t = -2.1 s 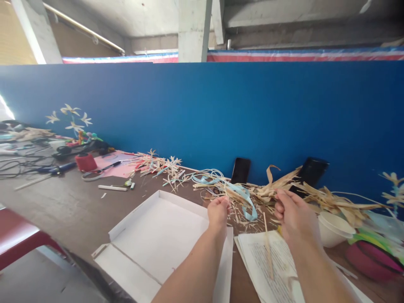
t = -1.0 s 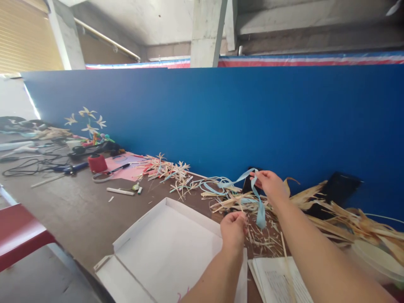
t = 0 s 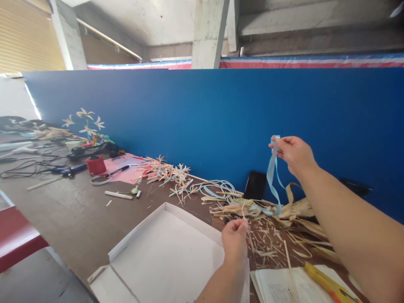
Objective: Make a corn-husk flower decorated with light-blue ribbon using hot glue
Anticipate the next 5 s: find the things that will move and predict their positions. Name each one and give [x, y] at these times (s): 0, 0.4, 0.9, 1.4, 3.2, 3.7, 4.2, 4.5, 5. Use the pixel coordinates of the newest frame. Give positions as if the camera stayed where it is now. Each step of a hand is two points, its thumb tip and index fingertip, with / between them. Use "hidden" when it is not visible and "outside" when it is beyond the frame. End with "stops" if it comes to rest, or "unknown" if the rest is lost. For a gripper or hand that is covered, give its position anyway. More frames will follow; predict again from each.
light-blue ribbon: [273, 167] [281, 136] [258, 177] [271, 218] [234, 189] [238, 191] stops
right hand: [275, 138]/[277, 141] [290, 104]/[290, 106] [250, 163]/[247, 161] [257, 210]/[256, 206] [247, 177]/[246, 180] unknown

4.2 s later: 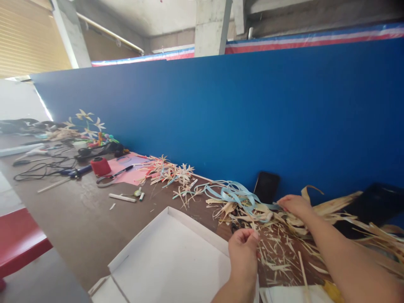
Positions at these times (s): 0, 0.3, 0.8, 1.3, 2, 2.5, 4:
light-blue ribbon: [246, 197] [250, 199] [247, 198] [287, 223] outside outside outside
corn-husk flower on wire stem: [254, 227] [256, 229] [255, 227] [259, 229] [292, 259] [278, 243] [293, 257]
left hand: [259, 230]/[258, 236] [260, 230]/[258, 237] [259, 230]/[258, 235] [264, 234]/[262, 236] [299, 267]/[289, 263] [287, 252]/[279, 249] [301, 268]/[292, 264]
right hand: [278, 198]/[280, 204] [281, 200]/[279, 201] [277, 202]/[279, 205] [294, 207]/[293, 211] [322, 260]/[306, 251] [324, 262]/[303, 266] [312, 272]/[307, 261]

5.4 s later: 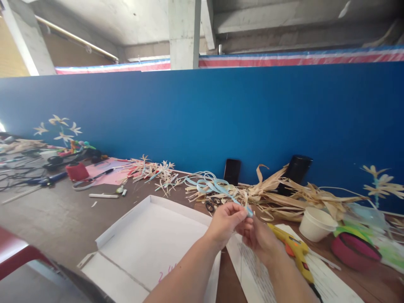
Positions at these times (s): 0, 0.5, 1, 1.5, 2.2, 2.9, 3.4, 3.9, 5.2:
light-blue ribbon: [247, 210] [258, 213] [267, 223] [275, 175] [237, 178] [238, 210] [240, 210] [240, 206] [235, 202]
corn-husk flower on wire stem: [245, 203] [253, 203] [283, 244] [250, 207] [230, 190] [227, 193] [230, 193] [229, 192] [213, 182]
left hand: [249, 211]/[246, 213] [251, 218]/[250, 219] [270, 256]/[277, 258] [248, 219]/[249, 219] [231, 198]/[231, 200] [228, 197]/[229, 200] [230, 199]/[230, 201] [229, 197]/[231, 199] [215, 189]/[217, 189]

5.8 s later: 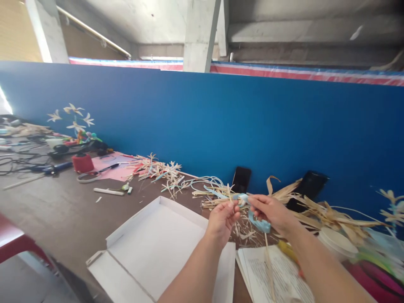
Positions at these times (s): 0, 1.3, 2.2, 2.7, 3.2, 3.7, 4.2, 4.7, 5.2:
light-blue ribbon: [254, 215] [268, 218] [270, 215] [267, 213] [267, 212] [270, 216] stops
corn-husk flower on wire stem: [230, 195] [255, 212] [259, 212] [256, 214] [257, 213] [258, 204] [263, 213] [266, 220] [267, 222]
left hand: [233, 202]/[235, 201] [259, 220]/[256, 222] [263, 222]/[259, 224] [261, 221]/[255, 223] [262, 222]/[256, 224] [261, 214]/[259, 216] [263, 225]/[261, 227] [269, 231]/[264, 233] [272, 233]/[266, 234]
right hand: [248, 199]/[246, 201] [269, 225]/[266, 224] [272, 227]/[263, 217] [267, 230]/[260, 219] [267, 223]/[263, 216] [273, 220]/[268, 220] [270, 222]/[266, 223] [269, 223]/[266, 224] [272, 225]/[269, 228]

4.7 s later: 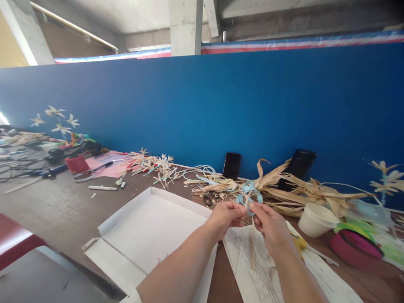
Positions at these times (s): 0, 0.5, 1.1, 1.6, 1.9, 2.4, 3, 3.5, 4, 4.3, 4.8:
left hand: [247, 209]/[245, 212] [249, 211]/[246, 213] [253, 213]/[247, 209] [248, 208]/[244, 204] [247, 205]/[244, 203] [246, 206]/[243, 202] [248, 207]/[246, 205] [247, 206]/[245, 206] [248, 208]/[247, 207] [249, 208]/[245, 207] [250, 208]/[239, 204]

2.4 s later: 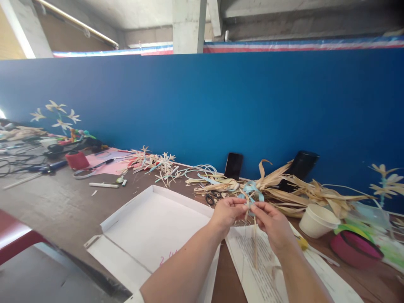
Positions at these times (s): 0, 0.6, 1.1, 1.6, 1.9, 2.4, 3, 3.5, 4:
left hand: [250, 206]/[246, 202] [252, 207]/[249, 205] [251, 206]/[248, 206] [253, 208]/[250, 207] [253, 208]/[248, 207] [254, 208]/[242, 204] [253, 209]/[243, 206] [256, 208]/[252, 208] [254, 207]/[250, 209]

